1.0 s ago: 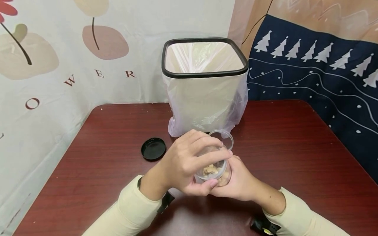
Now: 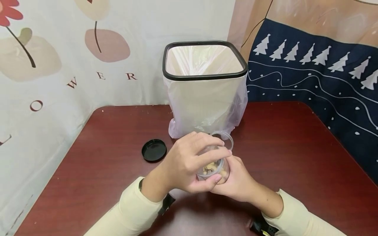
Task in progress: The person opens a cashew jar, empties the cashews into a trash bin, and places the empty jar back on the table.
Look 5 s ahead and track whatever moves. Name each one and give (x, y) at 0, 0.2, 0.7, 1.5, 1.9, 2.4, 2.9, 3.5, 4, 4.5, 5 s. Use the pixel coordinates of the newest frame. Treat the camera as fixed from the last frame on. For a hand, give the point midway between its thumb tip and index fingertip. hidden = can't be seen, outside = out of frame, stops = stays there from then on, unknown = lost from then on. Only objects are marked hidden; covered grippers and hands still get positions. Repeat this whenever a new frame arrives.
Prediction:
clear plastic jar of cashews: (215, 167) (215, 168) (215, 163) (214, 162) (213, 165) (213, 167) (214, 166) (216, 162) stops
clear plastic lid: (210, 161) (209, 162) (208, 157) (207, 155) (206, 160) (205, 161) (205, 159) (206, 153) (206, 149) (206, 149) (204, 152)
left hand: (220, 163) (219, 162) (217, 154) (219, 157) (215, 161) (214, 161) (212, 158) (210, 147) (208, 143) (213, 140) (210, 153)
right hand: (203, 167) (202, 168) (203, 164) (203, 163) (201, 168) (201, 169) (200, 166) (202, 162) (203, 160) (203, 158) (201, 161)

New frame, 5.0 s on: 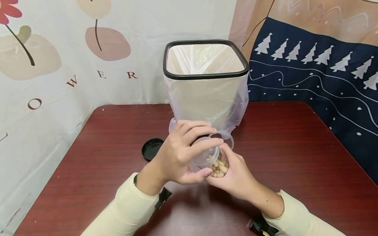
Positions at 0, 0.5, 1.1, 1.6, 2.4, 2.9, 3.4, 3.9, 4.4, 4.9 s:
clear plastic lid: (205, 152) (206, 158) (205, 161) (205, 161) (206, 156) (206, 153) (206, 151) (206, 150) (205, 152) (205, 155)
left hand: (211, 154) (215, 161) (217, 163) (214, 161) (212, 153) (211, 148) (210, 146) (213, 145) (213, 151) (213, 156)

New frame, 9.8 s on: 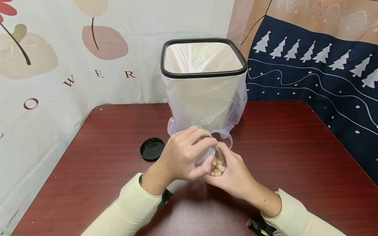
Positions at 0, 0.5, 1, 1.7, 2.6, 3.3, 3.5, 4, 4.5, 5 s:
clear plastic jar of cashews: (215, 160) (215, 160) (215, 160) (214, 159) (216, 155) (218, 153) (218, 152) (218, 150) (219, 148) (220, 146)
clear plastic lid: (203, 151) (202, 152) (203, 151) (202, 150) (194, 145) (193, 145) (192, 143) (189, 139) (184, 135) (179, 137)
left hand: (208, 148) (208, 148) (207, 147) (205, 144) (198, 140) (198, 141) (197, 139) (191, 133) (183, 133) (178, 135)
right hand: (201, 162) (201, 162) (201, 161) (199, 159) (202, 157) (204, 155) (205, 153) (206, 152) (208, 150) (209, 148)

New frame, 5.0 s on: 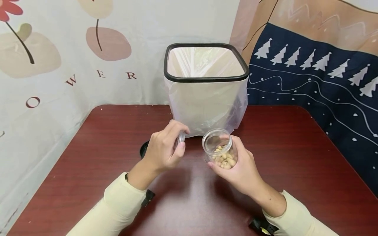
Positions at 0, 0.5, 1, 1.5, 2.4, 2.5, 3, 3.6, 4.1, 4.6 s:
clear plastic jar of cashews: (220, 149) (222, 148) (223, 147) (222, 148) (222, 148) (221, 148) (223, 147) (225, 145) stops
clear plastic lid: (180, 140) (183, 146) (186, 149) (187, 151) (185, 156) (184, 157) (184, 159) (183, 164) stops
left hand: (179, 138) (185, 144) (188, 148) (188, 152) (185, 156) (184, 156) (185, 157) (183, 162) stops
right hand: (210, 151) (211, 150) (212, 149) (212, 149) (211, 150) (210, 150) (212, 149) (214, 148) (215, 147) (216, 146)

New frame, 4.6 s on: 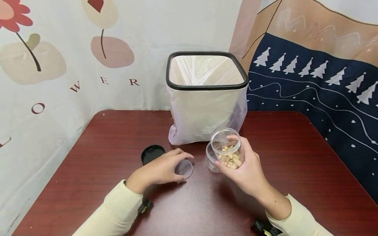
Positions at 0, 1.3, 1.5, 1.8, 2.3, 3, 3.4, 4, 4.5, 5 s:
clear plastic jar of cashews: (227, 149) (232, 147) (231, 147) (231, 146) (231, 145) (240, 134) (248, 119) (255, 97) (258, 85) (251, 72)
left hand: (184, 168) (189, 117) (181, 103) (169, 87) (172, 86) (175, 90) (174, 90) stops
right hand: (217, 151) (219, 150) (220, 149) (219, 149) (220, 148) (229, 136) (238, 120) (246, 100) (247, 88) (243, 75)

